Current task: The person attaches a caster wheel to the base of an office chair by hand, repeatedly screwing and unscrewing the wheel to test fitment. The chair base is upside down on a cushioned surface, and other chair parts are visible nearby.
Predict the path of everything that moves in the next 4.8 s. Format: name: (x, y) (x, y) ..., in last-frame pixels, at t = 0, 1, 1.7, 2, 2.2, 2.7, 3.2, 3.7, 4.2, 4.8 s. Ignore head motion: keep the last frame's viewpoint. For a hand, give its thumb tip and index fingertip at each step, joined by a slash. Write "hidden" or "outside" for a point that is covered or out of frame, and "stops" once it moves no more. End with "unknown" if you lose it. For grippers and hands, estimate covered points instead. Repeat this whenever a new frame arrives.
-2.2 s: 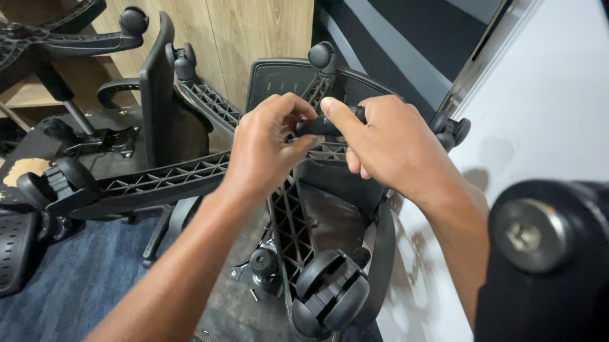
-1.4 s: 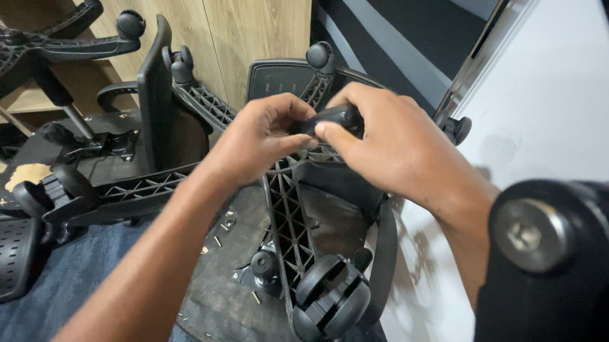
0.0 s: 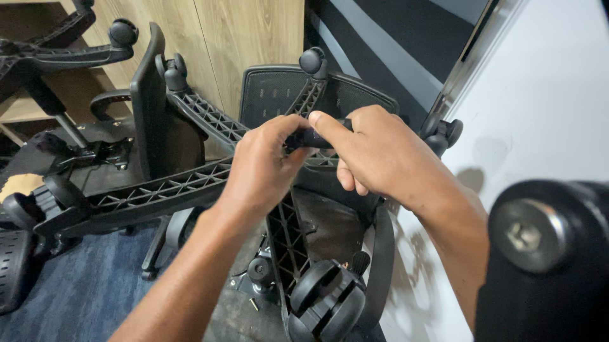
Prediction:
black-handled screwdriver: (316, 137) (316, 143) (321, 135) (318, 147) (325, 140) (324, 137) (329, 140) (318, 149) (319, 145) (323, 150)
left hand: (312, 148)/(307, 124) (304, 162)/(309, 140) (310, 151)/(314, 124) (310, 157)/(309, 133) (307, 157)/(311, 131) (305, 159)/(306, 136) (313, 156)/(315, 134) (314, 162)/(312, 131) (310, 158)/(314, 130) (317, 168)/(318, 137)
right hand: (313, 114)/(349, 179) (304, 161)/(329, 147) (317, 133)/(353, 167) (314, 130)/(347, 180) (309, 151)/(337, 147) (306, 149)/(335, 139) (343, 106)/(342, 165) (325, 139)/(339, 177) (315, 145)/(345, 182) (337, 134)/(343, 171)

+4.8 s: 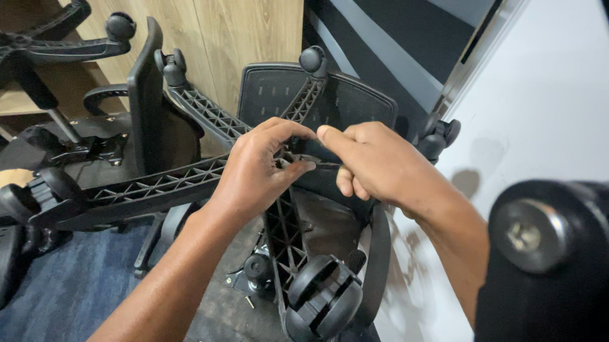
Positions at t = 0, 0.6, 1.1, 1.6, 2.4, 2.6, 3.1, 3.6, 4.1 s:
black-handled screwdriver: (314, 150) (299, 157) (295, 179) (289, 171) (271, 168) (270, 168) (275, 172) (269, 173) (243, 190)
black five-leg chair base with casters: (276, 160) (270, 160) (272, 159) (266, 161) (256, 170) (259, 171) (263, 169) (261, 169) (240, 180)
left hand: (308, 168)/(309, 137) (291, 171)/(296, 144) (281, 185)/(292, 164) (280, 172)/(289, 151) (276, 175)/(287, 154) (276, 177)/(287, 158) (271, 172)/(282, 162) (268, 176)/(277, 165) (256, 183)/(264, 173)
right hand: (328, 134)/(334, 170) (299, 150)/(313, 189) (285, 210)/(322, 184) (288, 158)/(288, 188) (259, 164)/(297, 225) (264, 164)/(288, 223) (248, 167)/(282, 233) (240, 162)/(263, 240) (224, 173)/(231, 255)

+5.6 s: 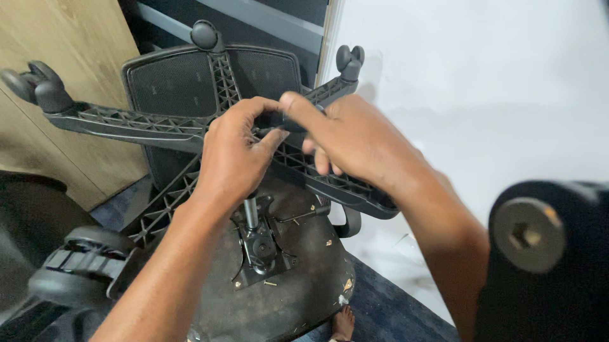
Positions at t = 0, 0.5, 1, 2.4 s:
black-handled screwdriver: (285, 121) (281, 132) (281, 126) (281, 135)
left hand: (282, 137)/(275, 110) (282, 138)/(273, 116) (280, 135)/(271, 112) (266, 145)/(266, 122)
right hand: (293, 108)/(317, 156) (277, 112)/(309, 163) (280, 110)/(314, 163) (271, 151)/(303, 150)

